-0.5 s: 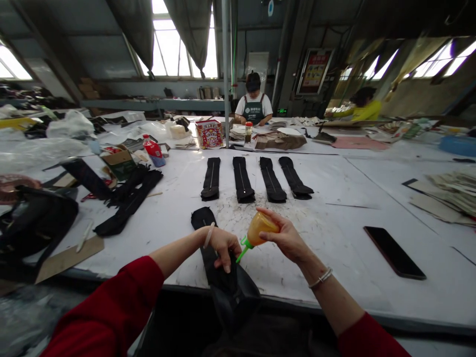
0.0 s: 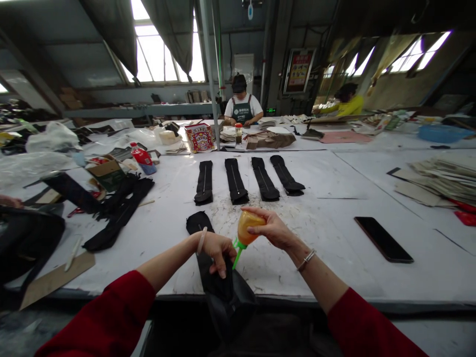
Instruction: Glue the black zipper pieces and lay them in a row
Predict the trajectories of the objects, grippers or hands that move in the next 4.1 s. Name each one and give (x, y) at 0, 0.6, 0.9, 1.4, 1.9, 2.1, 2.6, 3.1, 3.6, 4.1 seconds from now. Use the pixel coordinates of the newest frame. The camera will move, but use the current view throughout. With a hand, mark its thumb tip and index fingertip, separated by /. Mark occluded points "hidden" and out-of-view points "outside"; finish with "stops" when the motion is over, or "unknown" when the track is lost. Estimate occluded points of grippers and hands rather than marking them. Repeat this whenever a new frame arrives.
black zipper piece: (216, 272) (214, 270) (216, 270) (217, 268) (221, 260) (225, 255) (230, 248) (232, 240) (234, 242) (240, 239)
amber glue bottle with green nozzle: (249, 228) (254, 229) (263, 230) (274, 234) (296, 229) (303, 227) (311, 229) (317, 232) (329, 233) (331, 222)
left hand: (223, 280)/(228, 273) (219, 278)/(230, 271) (217, 274)/(227, 266) (215, 269)/(222, 260) (225, 253)/(230, 245) (229, 247)/(233, 241) (235, 239)/(237, 233) (241, 231)/(243, 228) (250, 221)/(244, 219) (248, 219)/(244, 216)
right hand: (247, 232)/(242, 209) (254, 230)/(247, 209) (265, 231)/(256, 211) (278, 233)/(267, 213) (303, 225)/(293, 211) (310, 223)/(302, 210) (320, 225)/(313, 210) (327, 229)/(319, 214) (343, 230)/(331, 217) (339, 219)/(336, 212)

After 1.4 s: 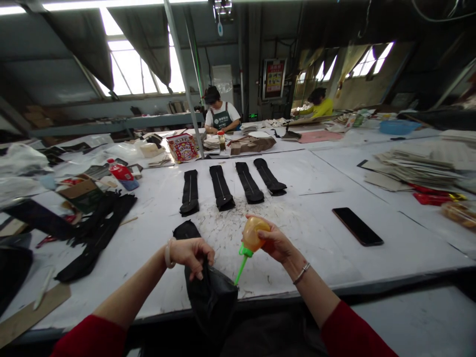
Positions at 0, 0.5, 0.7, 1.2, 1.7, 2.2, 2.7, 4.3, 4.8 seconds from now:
black zipper piece: (202, 278) (206, 269) (209, 263) (214, 255) (216, 247) (218, 249) (225, 245) (218, 266) (220, 264)
amber glue bottle with green nozzle: (254, 235) (275, 228) (281, 225) (289, 226) (294, 228) (304, 227) (306, 217) (296, 247) (324, 269)
left hand: (200, 279)/(207, 269) (208, 261)/(215, 252) (213, 255)/(217, 248) (218, 245)/(221, 239) (224, 237)/(227, 233) (232, 226)/(227, 224) (231, 224)/(227, 221) (238, 233)/(233, 227) (210, 284)/(203, 271)
right hand: (257, 233)/(248, 216) (279, 223)/(272, 211) (285, 220)/(280, 208) (294, 221)/(289, 207) (300, 224)/(295, 210) (312, 222)/(304, 212) (310, 213)/(310, 207) (305, 235)/(292, 239) (325, 261)/(317, 249)

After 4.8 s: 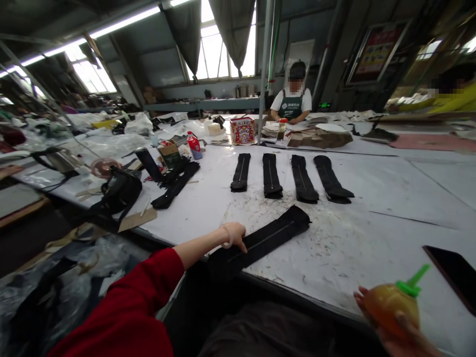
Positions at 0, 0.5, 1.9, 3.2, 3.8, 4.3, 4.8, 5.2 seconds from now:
black zipper piece: (258, 243) (257, 256) (338, 284) hidden hidden hidden (328, 268) (332, 296)
amber glue bottle with green nozzle: (391, 305) (400, 296) (397, 295) stops
left hand: (246, 255)/(242, 241) (249, 263)/(253, 260) (346, 303)/(363, 325) unknown
right hand: (396, 297)/(385, 280) (392, 298)/(408, 300) outside unknown

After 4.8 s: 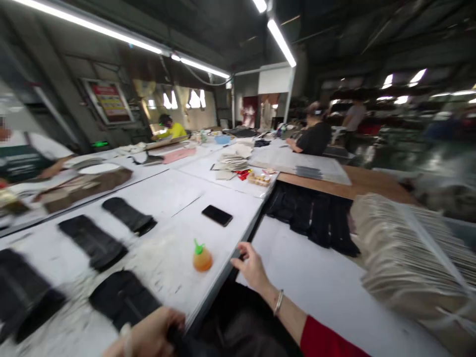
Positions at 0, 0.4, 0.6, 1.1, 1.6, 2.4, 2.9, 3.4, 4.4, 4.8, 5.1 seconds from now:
black zipper piece: (145, 322) (156, 348) (153, 351) outside outside outside outside outside (165, 327) (167, 305) (168, 302)
amber glue bottle with green nozzle: (202, 259) (200, 260) (201, 255) (238, 231) (193, 264) (177, 267) (176, 267) (189, 261) (229, 238) (239, 228) (242, 228)
left hand: (186, 343)/(182, 328) outside/(174, 334) outside/(170, 336) outside/(162, 349) outside/(159, 349) outside/(163, 347) outside/(168, 346) outside/(167, 336) (162, 317)/(172, 299) (173, 292)/(177, 282) (174, 288)/(177, 280)
right hand: (230, 260)/(233, 249) (197, 271)/(198, 254) (199, 264)/(198, 247) (243, 222)/(234, 217) (193, 265)/(189, 239) (178, 272)/(165, 247) (178, 268)/(163, 248) (192, 259)/(176, 242) (234, 231)/(223, 222) (245, 221)/(237, 213) (248, 221)/(241, 212)

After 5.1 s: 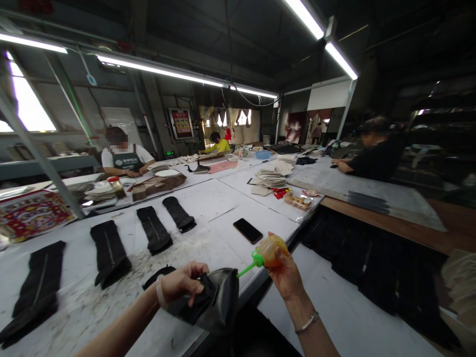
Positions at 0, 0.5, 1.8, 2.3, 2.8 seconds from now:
black zipper piece: (195, 299) (197, 291) (198, 283) (196, 287) (189, 298)
amber glue bottle with green nozzle: (270, 253) (277, 257) (281, 247) (270, 248) (259, 253)
left hand: (201, 289)/(204, 283) (204, 281)/(205, 276) (212, 253)/(206, 253) (213, 249)/(206, 250) (215, 246)/(207, 249)
right hand: (277, 247)/(271, 235) (284, 252)/(279, 237) (284, 243)/(292, 236) (273, 245)/(282, 235) (259, 252)/(270, 237)

